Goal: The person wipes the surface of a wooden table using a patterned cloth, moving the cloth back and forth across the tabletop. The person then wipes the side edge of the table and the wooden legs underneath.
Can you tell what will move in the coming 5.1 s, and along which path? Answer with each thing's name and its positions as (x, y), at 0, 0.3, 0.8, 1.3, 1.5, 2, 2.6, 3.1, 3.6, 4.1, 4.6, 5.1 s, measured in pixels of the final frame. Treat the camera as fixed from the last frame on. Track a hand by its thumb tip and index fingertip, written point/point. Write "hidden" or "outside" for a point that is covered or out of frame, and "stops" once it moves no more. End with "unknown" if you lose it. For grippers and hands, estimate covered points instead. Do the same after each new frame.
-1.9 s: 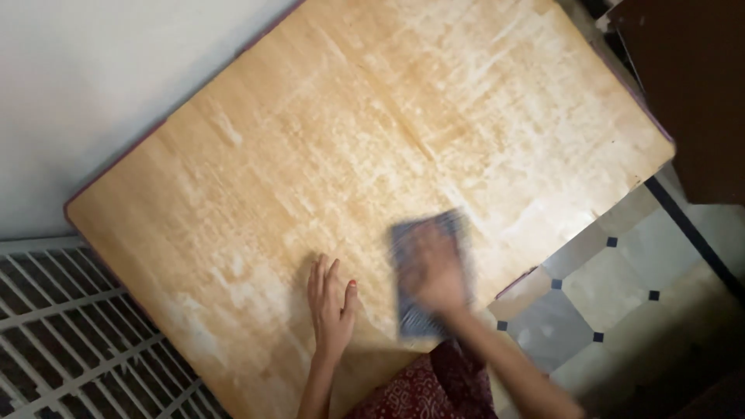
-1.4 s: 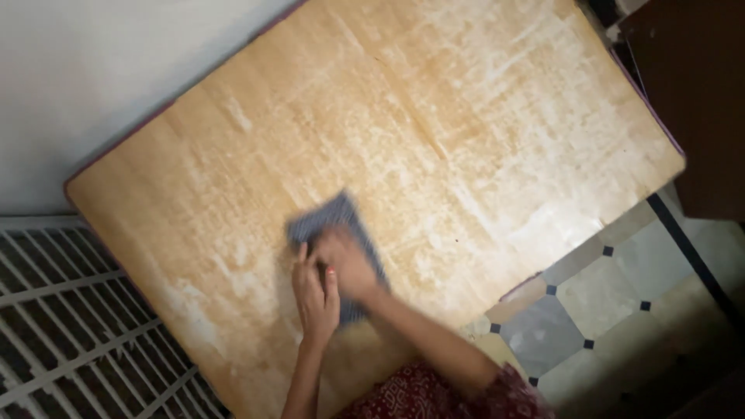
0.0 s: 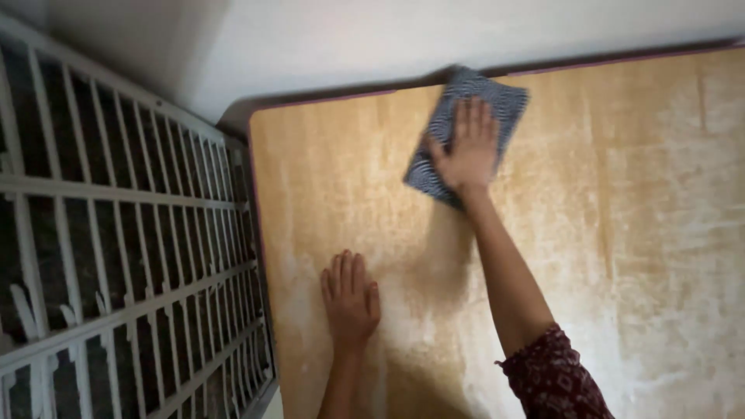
dark blue and white patterned cloth: (466, 137) (381, 141) (327, 155) (370, 207) (343, 320) (589, 343) (486, 388) (656, 390) (734, 414) outside outside (666, 152)
left hand: (373, 282)/(357, 256) (368, 278)/(355, 251) (371, 278)/(349, 251) (364, 284)/(334, 252) (325, 333)/(324, 310) (443, 380)/(442, 364) (475, 397)/(474, 371) (519, 399)/(515, 369) (638, 409)/(636, 382) (723, 316)/(720, 294) (727, 277)/(718, 252) (726, 281)/(712, 257)
right hand: (426, 135)/(461, 97) (351, 161)/(358, 115) (300, 178)/(297, 134) (348, 230)/(349, 184) (335, 353)/(326, 328) (551, 331)/(593, 306) (450, 398)/(477, 362) (630, 353)/(687, 364) (704, 383)/outside outside outside (630, 171)/(655, 124)

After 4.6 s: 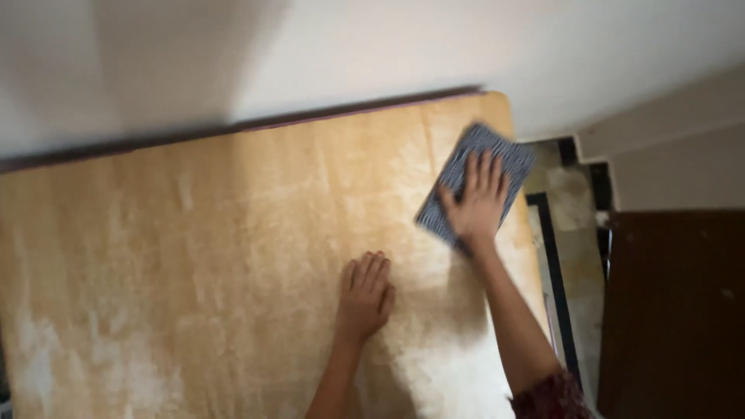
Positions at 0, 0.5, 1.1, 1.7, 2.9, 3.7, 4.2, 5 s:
dark blue and white patterned cloth: (475, 189) (339, 158) (464, 221) (82, 389) outside outside outside outside
left hand: (391, 287)/(385, 261) (391, 290)/(381, 266) (266, 360)/(260, 351) outside outside outside outside outside
right hand: (440, 184)/(477, 152) (309, 176)/(319, 128) (428, 209)/(474, 186) outside/(52, 382) outside outside outside outside

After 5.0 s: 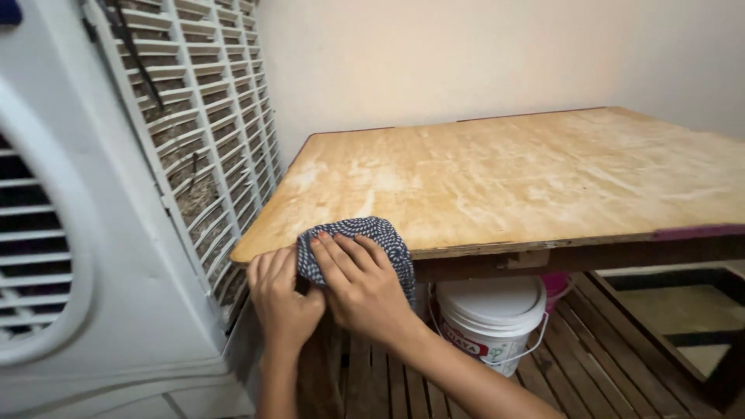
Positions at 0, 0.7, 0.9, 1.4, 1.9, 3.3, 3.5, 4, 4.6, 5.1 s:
dark blue and white patterned cloth: (356, 256) (361, 258) (358, 269) (366, 272) (371, 275) (451, 325) (528, 311) (401, 282) (291, 311) (302, 385)
left hand: (315, 271)/(304, 244) (306, 267)/(302, 245) (301, 267)/(299, 245) (313, 267)/(310, 253) (313, 266)/(310, 252) (304, 263)/(308, 253) (303, 275)/(299, 252) (316, 396)/(296, 387) outside/(306, 405) outside/(311, 413)
right hand: (329, 276)/(316, 237) (324, 271)/(324, 253) (327, 265)/(324, 252) (353, 268)/(336, 255) (361, 269)/(352, 264) (492, 314)/(494, 305) (557, 297)/(567, 300) (376, 273)/(440, 269) (278, 341)/(279, 315) (308, 418)/(290, 400)

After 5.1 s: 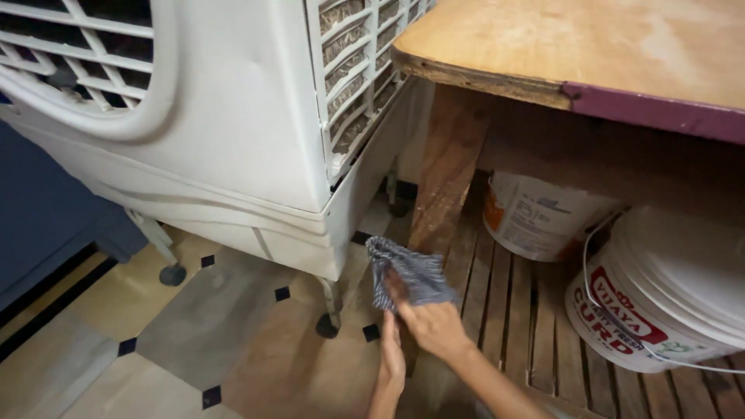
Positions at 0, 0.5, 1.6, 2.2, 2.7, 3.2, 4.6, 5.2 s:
dark blue and white patterned cloth: (410, 277) (405, 306) (457, 354) (501, 265) (439, 243) (439, 361) (456, 257) (440, 366)
left hand: (385, 315)/(395, 305) (376, 321)/(383, 306) (440, 332)/(428, 333) (405, 324)/(401, 298) (370, 308)/(400, 295) (394, 310)/(404, 293) (366, 316)/(388, 294) (442, 329)/(431, 288)
right hand: (407, 312)/(394, 287) (395, 355)/(394, 315) (493, 327)/(501, 335) (510, 293)/(519, 251) (433, 283)/(418, 243) (450, 382)/(432, 358) (451, 309)/(445, 269) (420, 365)/(409, 350)

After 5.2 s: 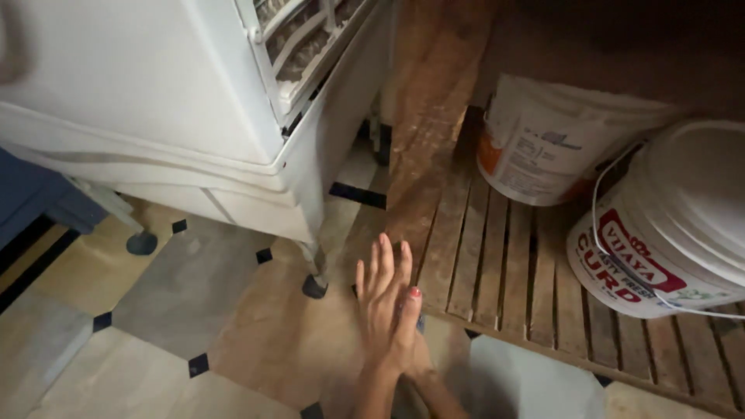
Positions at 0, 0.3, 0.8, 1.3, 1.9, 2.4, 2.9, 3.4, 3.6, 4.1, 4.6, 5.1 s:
dark blue and white patterned cloth: (419, 324) (422, 337) (387, 223) (395, 277) (514, 46) outside (643, 88) outside outside outside outside (635, 42)
left hand: (416, 291)/(404, 244) (418, 284)/(404, 244) (339, 271)/(342, 237) (365, 270)/(355, 225) (468, 231)/(413, 162) (498, 231)/(440, 149) (563, 218)/(506, 142) outside outside outside (580, 184)/(543, 127) (478, 179)/(453, 128)
right hand: (398, 323)/(387, 308) (381, 313)/(374, 298) (389, 262)/(372, 234) (394, 315)/(375, 295) (526, 111)/(503, 25) outside (621, 128)/(632, 65) outside outside outside outside (600, 152)/outside

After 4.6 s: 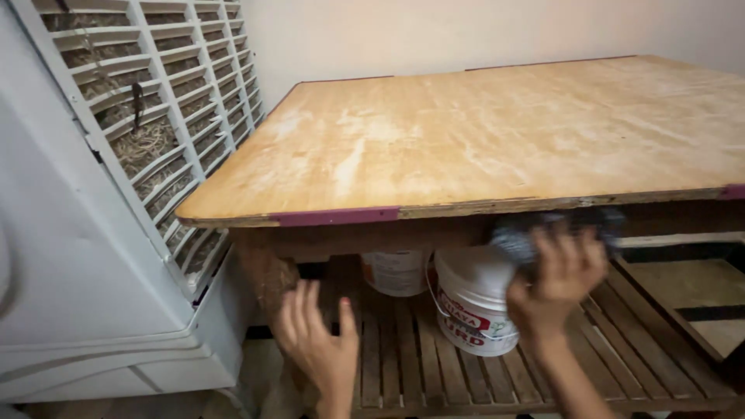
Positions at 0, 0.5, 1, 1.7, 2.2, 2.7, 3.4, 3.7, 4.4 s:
dark blue and white patterned cloth: (556, 236) (306, 260) (288, 323) (283, 307) (326, 332) (292, 295) (291, 336) (247, 298) (261, 265)
left hand: (342, 301)/(311, 283) (292, 316)/(274, 293) (238, 348)/(218, 325) (258, 341)/(257, 310) (300, 333)/(266, 303) (286, 332)/(267, 304) (257, 350)/(261, 310) (186, 375)/(221, 326) (304, 320)/(274, 278)
right hand: (528, 266)/(538, 230) (320, 297)/(283, 258) (305, 369)/(280, 348) (301, 328)/(291, 277) (330, 388)/(317, 358) (311, 319)/(300, 278) (298, 376)/(284, 341) (258, 337)/(229, 303) (272, 290)/(251, 264)

